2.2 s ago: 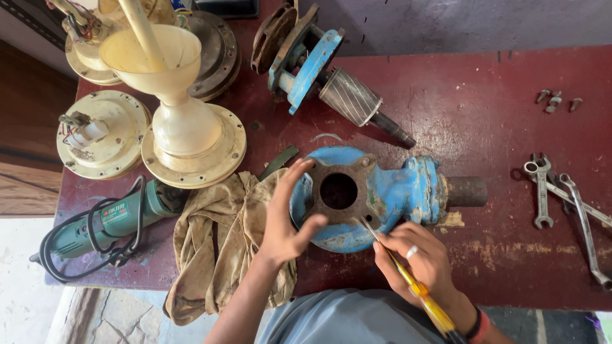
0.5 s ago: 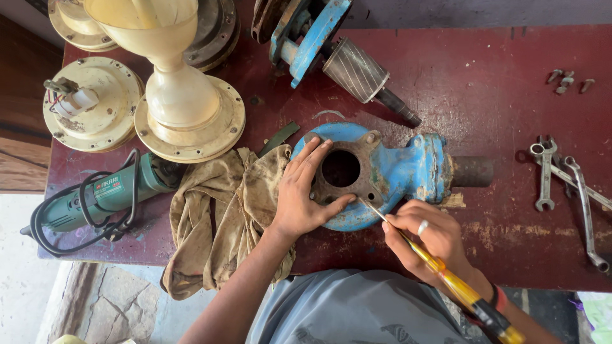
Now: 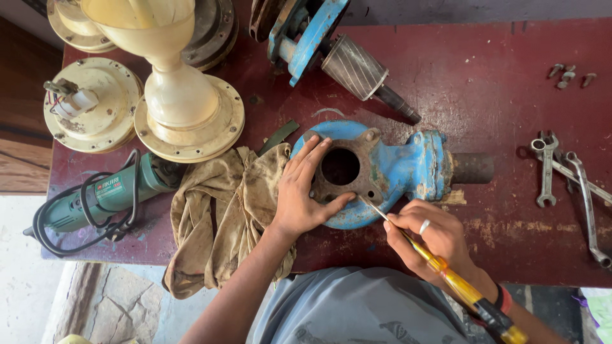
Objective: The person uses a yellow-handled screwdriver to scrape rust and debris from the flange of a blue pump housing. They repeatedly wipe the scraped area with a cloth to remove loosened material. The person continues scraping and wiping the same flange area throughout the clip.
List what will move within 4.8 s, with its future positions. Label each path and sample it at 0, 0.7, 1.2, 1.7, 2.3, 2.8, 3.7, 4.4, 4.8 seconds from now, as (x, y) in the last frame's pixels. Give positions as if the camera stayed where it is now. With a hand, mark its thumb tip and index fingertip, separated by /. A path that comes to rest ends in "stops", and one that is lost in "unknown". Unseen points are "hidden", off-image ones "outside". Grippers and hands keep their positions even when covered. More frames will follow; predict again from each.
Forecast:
yellow-handled screwdriver: (439, 266) (436, 266) (436, 263) (439, 258) (438, 258) (442, 269) (434, 240) (446, 254) (445, 241)
left hand: (352, 196)/(326, 140) (351, 197)/(328, 143) (351, 197)/(328, 141) (351, 195)/(328, 141) (351, 195)/(336, 151) (363, 204)/(341, 148) (362, 201)/(337, 144) stops
right hand: (385, 224)/(391, 220) (383, 221)/(389, 219) (383, 219)/(390, 218) (387, 212)/(394, 214) (380, 212)/(383, 200) (385, 218)/(391, 210) (373, 204)/(381, 200) (382, 207)/(388, 198) (380, 204)/(383, 194)

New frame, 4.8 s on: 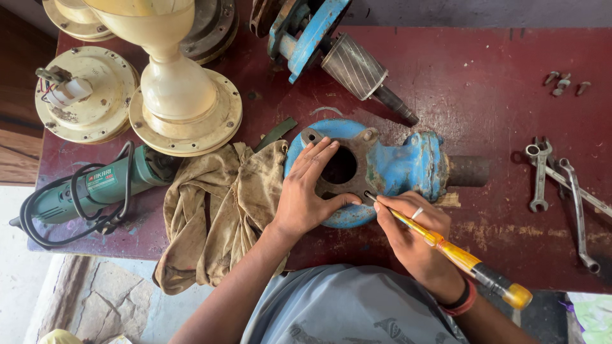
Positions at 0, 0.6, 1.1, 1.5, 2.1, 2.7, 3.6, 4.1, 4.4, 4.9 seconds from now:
yellow-handled screwdriver: (441, 244) (454, 235) (448, 214) (351, 203) (485, 225) (440, 268) (437, 262) (434, 267) (431, 263) (427, 254)
dirty beige cloth: (218, 214) (218, 214) (230, 224) (209, 229) (173, 218) (203, 204) stops
green and brown sandpaper strip: (276, 133) (276, 133) (276, 133) (276, 133) (276, 133) (245, 174) (250, 144) (325, 105) (334, 109) (336, 109)
left hand: (359, 202)/(335, 143) (355, 207)/(330, 144) (234, 189)/(230, 179) (274, 198)/(273, 203) (215, 173)/(218, 160) (255, 164)/(253, 159) (248, 158)/(244, 146) (320, 124)/(328, 113) (331, 124)/(334, 114) (332, 127)/(335, 115)
right hand: (377, 205)/(380, 195) (385, 208)/(382, 198) (378, 190)/(365, 183) (281, 206)/(273, 205) (413, 193)/(408, 187) (387, 223)/(391, 215) (381, 218)/(388, 217) (377, 215)/(385, 214) stops

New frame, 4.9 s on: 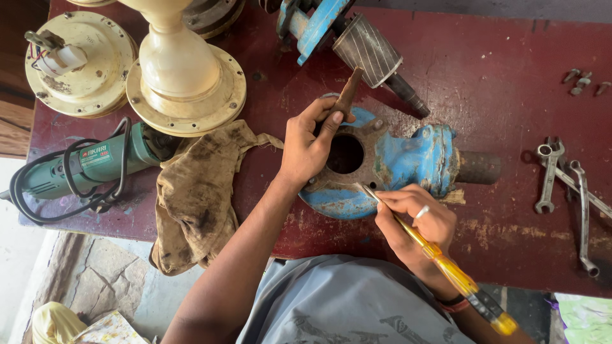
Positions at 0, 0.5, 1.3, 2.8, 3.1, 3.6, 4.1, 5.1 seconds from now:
green and brown sandpaper strip: (346, 96) (348, 97) (351, 91) (359, 93) stops

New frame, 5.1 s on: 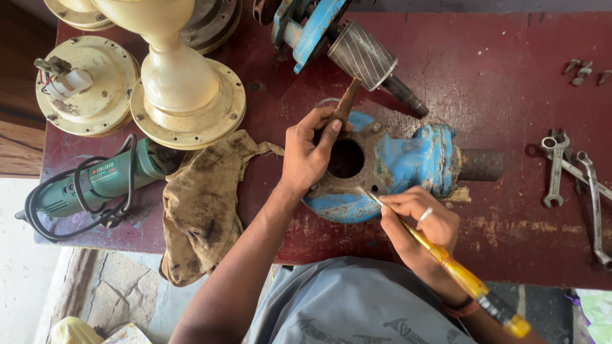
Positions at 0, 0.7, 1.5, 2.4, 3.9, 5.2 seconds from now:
yellow-handled screwdriver: (442, 256) (433, 251) (433, 257) (411, 277) (460, 257) (438, 256)
right hand: (386, 209)/(395, 215) (380, 205)/(390, 209) (377, 203)/(388, 208) (358, 231)/(351, 207) (393, 217)/(397, 211) (382, 209)/(390, 208)

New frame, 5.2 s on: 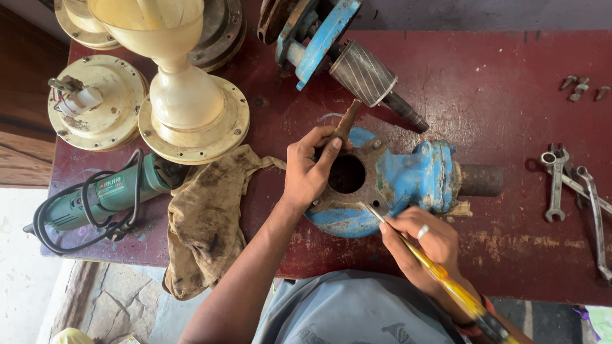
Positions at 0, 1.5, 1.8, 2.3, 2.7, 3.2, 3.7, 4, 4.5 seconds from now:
yellow-handled screwdriver: (440, 273) (420, 275) (408, 281) (407, 290) (398, 293) (454, 285) (459, 293) (490, 295) (538, 272)
green and brown sandpaper strip: (345, 123) (347, 122) (350, 122) (353, 126) (355, 126) (273, 174) (283, 183) (290, 176) (294, 177)
left hand: (341, 140)/(345, 132) (339, 139)/(343, 133) (339, 139)/(343, 131) (341, 138)/(345, 131) (340, 137)/(344, 129) (268, 181)/(268, 178) (280, 184)/(271, 170) (288, 183)/(282, 168) (285, 193)/(280, 163)
right hand: (383, 225)/(390, 224) (372, 224)/(376, 222) (361, 231)/(366, 233) (360, 238)/(365, 241) (350, 249)/(355, 245) (407, 225)/(414, 218) (402, 232)/(406, 232) (436, 229)/(437, 226) (531, 204)/(514, 182)

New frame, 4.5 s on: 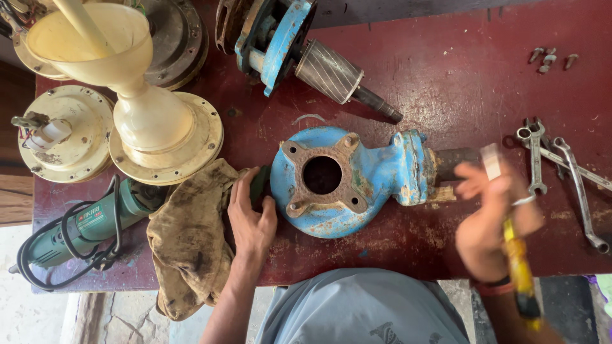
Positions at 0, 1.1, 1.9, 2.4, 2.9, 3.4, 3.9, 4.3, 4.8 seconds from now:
yellow-handled screwdriver: (515, 248) (502, 242) (436, 264) (423, 269) (422, 264) (421, 268) (409, 254) (415, 258) (413, 274)
green and brown sandpaper strip: (259, 185) (218, 234) stops
left hand: (264, 199)/(256, 170) (253, 213)/(245, 194) (303, 146)/(294, 129) (289, 139)/(296, 135) stops
right hand: (501, 182)/(485, 161) (459, 182)/(437, 172) (373, 226)/(377, 220) (364, 224)/(372, 223) (364, 223)/(372, 223) (358, 220)/(365, 222) (353, 216)/(363, 217) (357, 218)/(364, 220) (358, 223)/(365, 223)

